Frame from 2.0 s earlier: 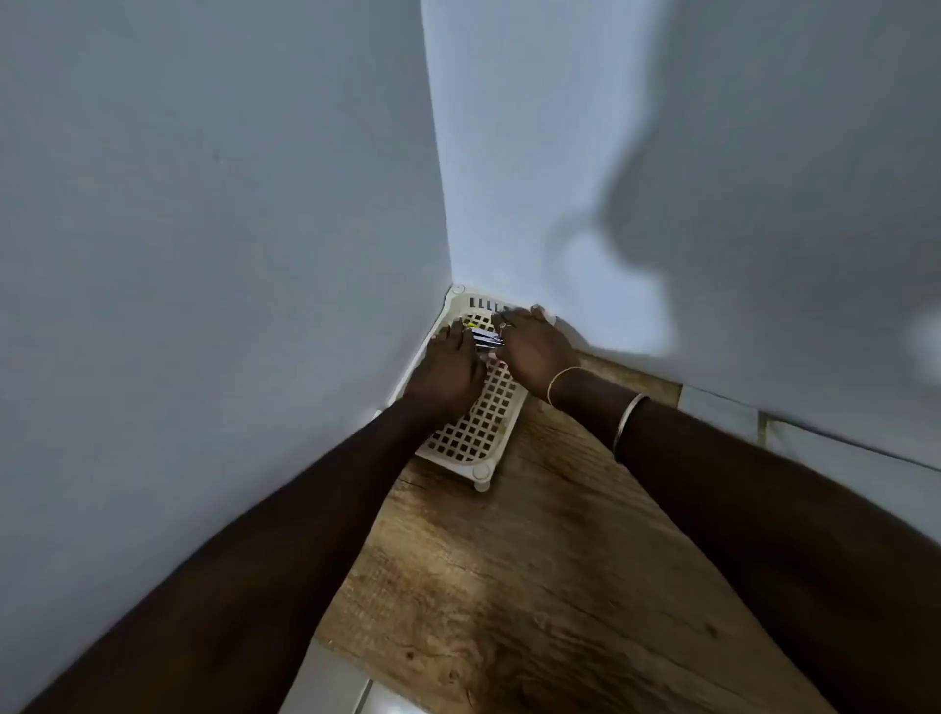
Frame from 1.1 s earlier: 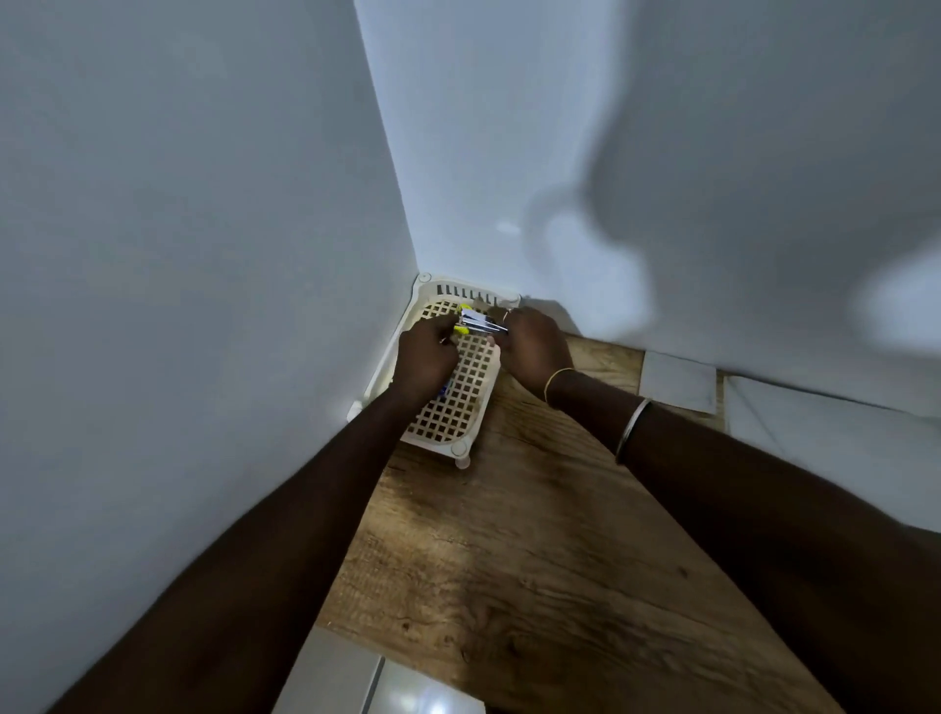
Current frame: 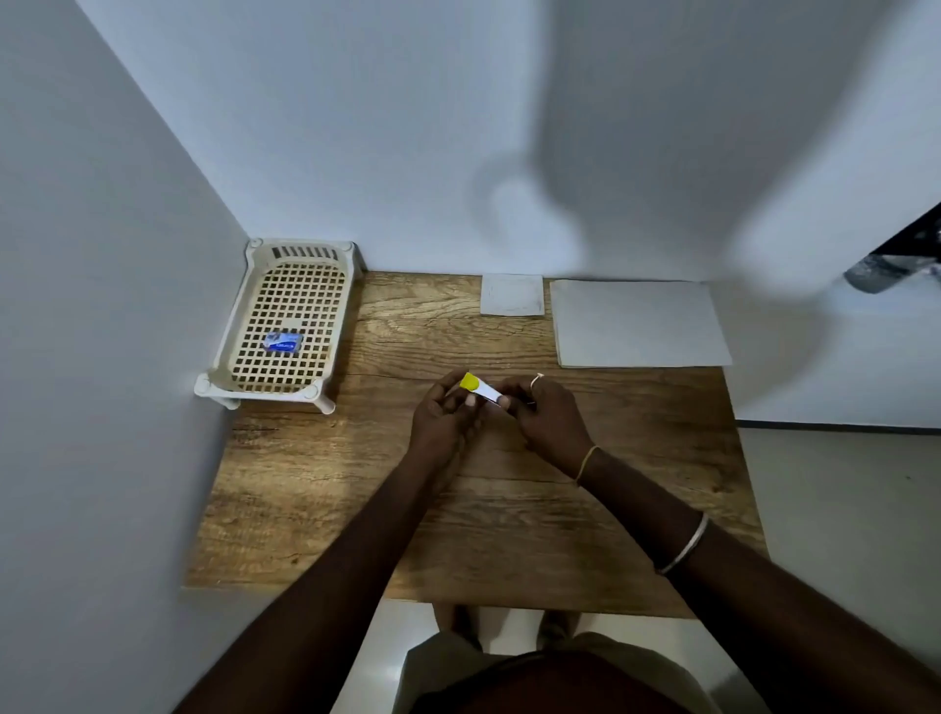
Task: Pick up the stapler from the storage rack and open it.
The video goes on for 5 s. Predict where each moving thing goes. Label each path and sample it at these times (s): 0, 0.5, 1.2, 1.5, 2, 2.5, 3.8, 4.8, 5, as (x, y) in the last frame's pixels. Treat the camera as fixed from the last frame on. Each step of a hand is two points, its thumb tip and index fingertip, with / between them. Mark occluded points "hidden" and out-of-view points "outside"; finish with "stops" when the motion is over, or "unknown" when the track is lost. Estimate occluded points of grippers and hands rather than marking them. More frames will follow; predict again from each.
metal stapler with yellow tips: (488, 392) (500, 390) (517, 387) (519, 380) (519, 375) (515, 387) (507, 403) (515, 416) (521, 418)
left hand: (476, 401)/(466, 376) (492, 396)/(487, 386) (479, 393)/(471, 386) (477, 395)/(466, 385) (488, 412)/(473, 386) (477, 365)/(498, 372) (481, 367)/(498, 363) (493, 389)/(500, 388) (498, 394)/(507, 391)
right hand: (503, 401)/(496, 389) (503, 403)/(505, 395) (522, 378)/(520, 372) (534, 371)/(534, 370) (543, 358)/(530, 359) (508, 357)/(485, 364) (474, 354)/(477, 349) (496, 391)/(498, 387) (504, 387)/(504, 388)

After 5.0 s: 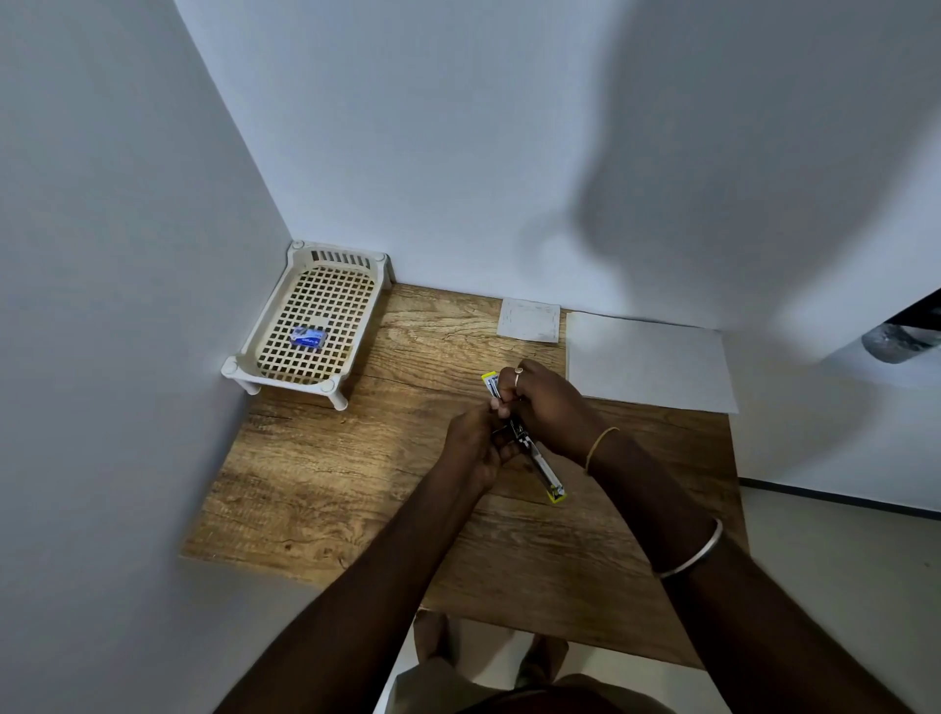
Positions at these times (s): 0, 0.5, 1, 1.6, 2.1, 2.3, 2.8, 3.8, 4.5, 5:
metal stapler with yellow tips: (522, 436) (521, 441) (522, 443) (521, 441) (504, 423) (505, 412) (509, 397) (517, 458) (520, 458) (511, 453)
left hand: (503, 410)/(511, 407) (509, 414)/(521, 408) (506, 418)/(520, 416) (502, 419)/(515, 408) (488, 404)/(501, 396) (485, 388)/(500, 386) (482, 385)/(482, 372) (481, 467)/(479, 442) (476, 468)/(469, 427) (375, 367)/(373, 352)
right hand: (509, 403)/(509, 403) (523, 425)/(511, 408) (517, 423)/(515, 409) (521, 424)/(515, 416) (513, 424)/(502, 413) (507, 416)/(518, 400) (527, 422)/(527, 412) (546, 472)/(545, 461) (543, 477)/(558, 456) (451, 380)/(461, 370)

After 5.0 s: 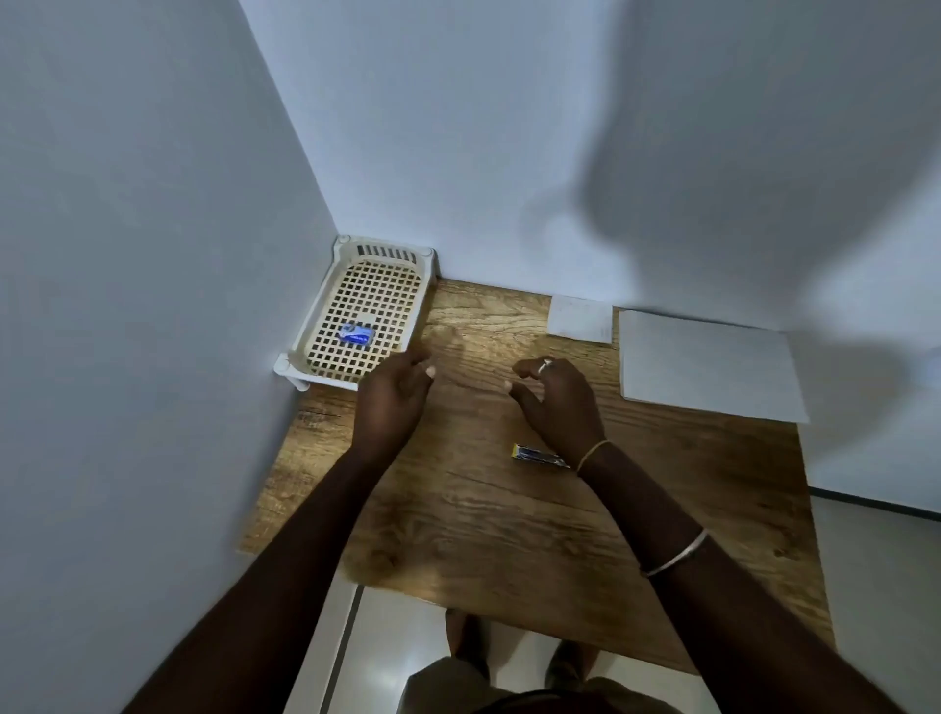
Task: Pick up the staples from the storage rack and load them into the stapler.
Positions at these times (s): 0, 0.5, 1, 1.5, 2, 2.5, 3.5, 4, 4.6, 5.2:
small blue staple box: (356, 334) (356, 334) (356, 334) (431, 336) (548, 375) (570, 388) (560, 387) (563, 390) (558, 396) (529, 433)
left hand: (431, 370)/(428, 353) (336, 341)/(343, 325) (333, 339)/(347, 326) (414, 344)/(405, 318) (533, 388)/(524, 366) (552, 395)/(550, 387) (545, 396)/(541, 381) (545, 396)/(541, 381) (540, 402)/(535, 389) (518, 444)/(502, 405)
right hand: (508, 384)/(516, 372) (382, 347)/(387, 329) (371, 331)/(378, 331) (447, 350)/(450, 320) (568, 396)/(577, 355) (593, 409)/(607, 370) (596, 409)/(594, 397) (597, 415)/(593, 401) (601, 420)/(598, 417) (578, 440)/(580, 444)

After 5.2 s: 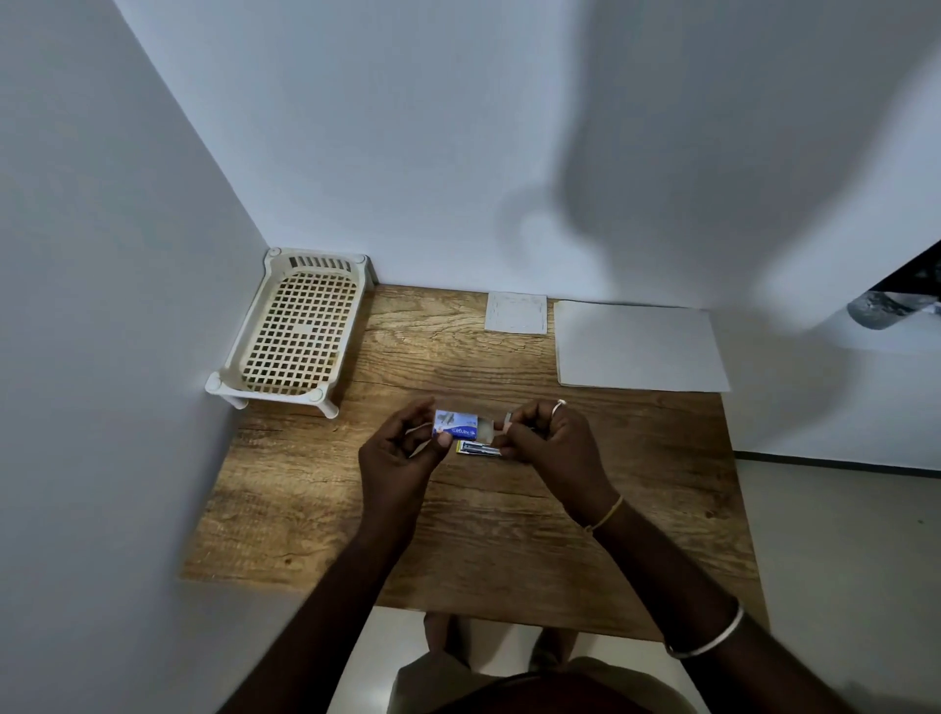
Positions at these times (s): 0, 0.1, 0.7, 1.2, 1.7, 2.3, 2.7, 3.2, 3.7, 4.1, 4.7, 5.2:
small blue staple box: (456, 425) (445, 442) (398, 506) (402, 505) stops
strip of staples: (507, 423) (494, 435) (420, 471) hidden hidden (471, 487) (510, 483) (508, 484) (490, 436) (485, 442) (479, 448) hidden
left hand: (449, 437)/(431, 401) (441, 455)/(424, 425) (416, 525)/(391, 516) (425, 518)/(397, 518) (428, 520)/(396, 514) (450, 489)/(462, 457) (506, 484)/(511, 462) (504, 475)/(507, 472) (486, 431)/(489, 432) (475, 445)/(473, 433) (473, 463)/(475, 435) (472, 459)/(473, 434)
right hand: (507, 428)/(508, 431) (495, 438)/(496, 442) (422, 480)/(426, 483) (422, 481)/(429, 479) (438, 477)/(437, 474) (480, 491)/(479, 496) (516, 485)/(519, 495) (508, 491)/(509, 481) (491, 437)/(489, 429) (490, 444)/(489, 433) (488, 452)/(485, 443) (495, 457)/(496, 445)

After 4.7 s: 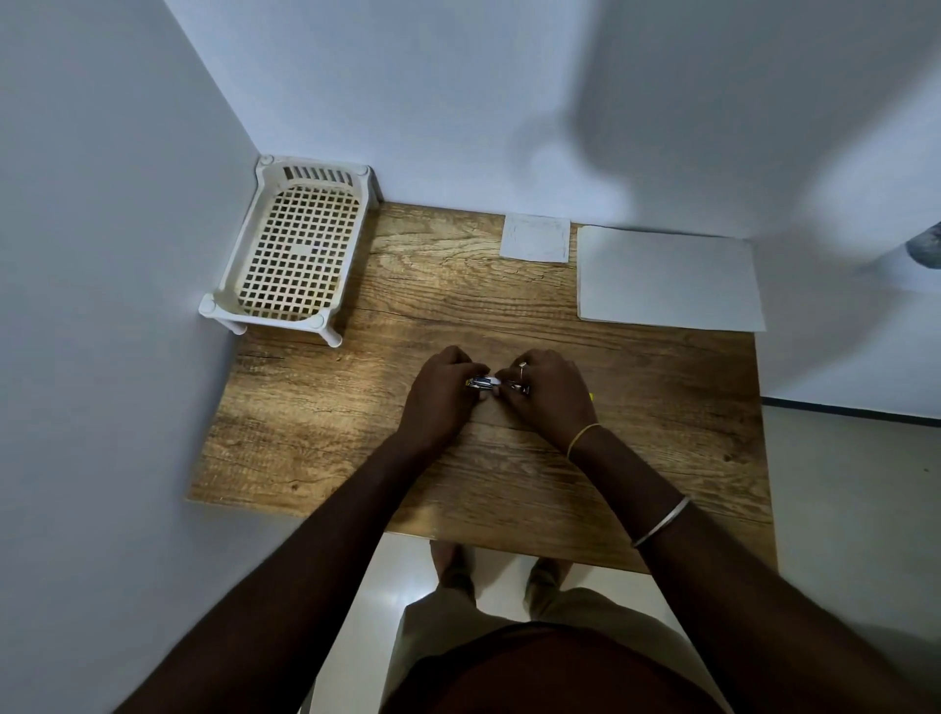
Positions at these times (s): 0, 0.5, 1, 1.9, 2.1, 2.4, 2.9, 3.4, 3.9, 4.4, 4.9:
metal stapler with yellow tips: (510, 387) (515, 387) (521, 377) (508, 339) (505, 349) (499, 352) (489, 361) (495, 361) (521, 338) (501, 309) (506, 323)
left hand: (483, 397)/(486, 369) (482, 394)/(484, 368) (477, 375)/(454, 340) (483, 329)/(496, 322) (478, 334)/(493, 327) (473, 338)/(489, 333) (486, 356)/(492, 344) (477, 351)/(481, 342) (473, 330)/(477, 321) (497, 323)/(506, 316) (516, 297)/(524, 322)
right hand: (500, 387)/(497, 378) (507, 392)/(508, 380) (512, 380)/(509, 371) (505, 349)/(509, 326) (493, 362)/(484, 323) (513, 348)/(516, 333) (494, 356)/(490, 351) (500, 378)/(498, 338) (541, 328)/(559, 286) (514, 346)/(509, 285) (525, 335)/(514, 311)

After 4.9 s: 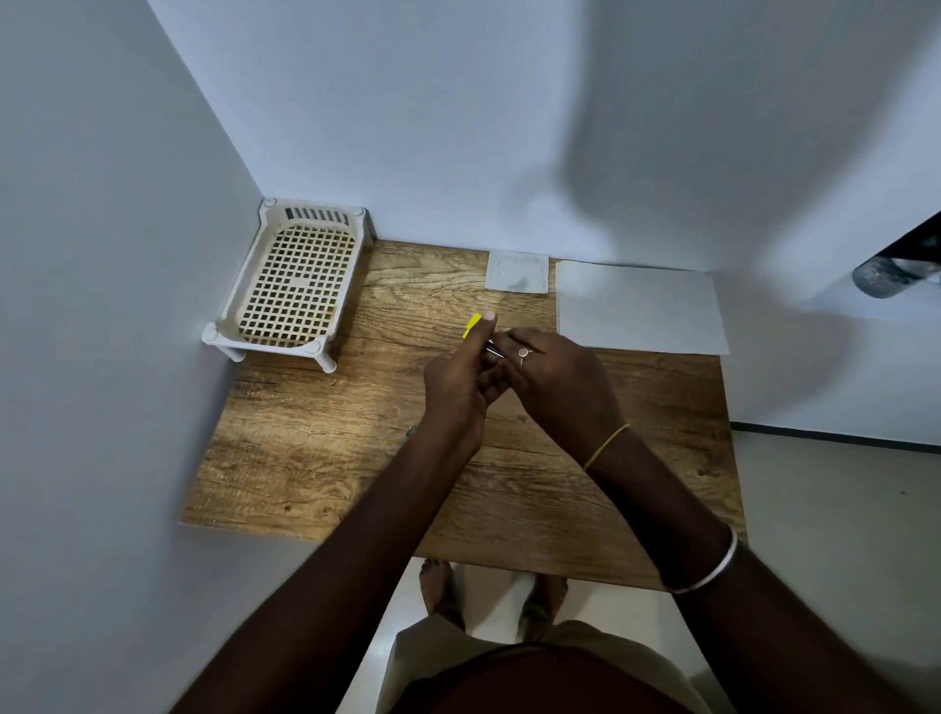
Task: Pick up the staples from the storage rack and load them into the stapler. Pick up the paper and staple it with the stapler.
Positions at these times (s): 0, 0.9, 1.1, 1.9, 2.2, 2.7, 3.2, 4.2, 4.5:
metal stapler with yellow tips: (488, 342) (502, 346) (503, 346) (529, 371) (529, 394) (531, 422) stops
left hand: (498, 320)/(506, 344) (507, 332)/(520, 341) (510, 333)/(523, 345) (524, 390)/(509, 351) (520, 417)/(508, 379) (528, 445)/(511, 404) (496, 390)/(491, 364) (483, 361)/(498, 284) (482, 357)/(498, 292)
right hand: (507, 354)/(496, 334) (509, 357)/(516, 351) (511, 360)/(506, 361) (535, 386)/(536, 359) (538, 408)/(537, 385) (539, 438)/(540, 418) (544, 386)/(561, 360) (525, 352)/(517, 285) (523, 350)/(516, 291)

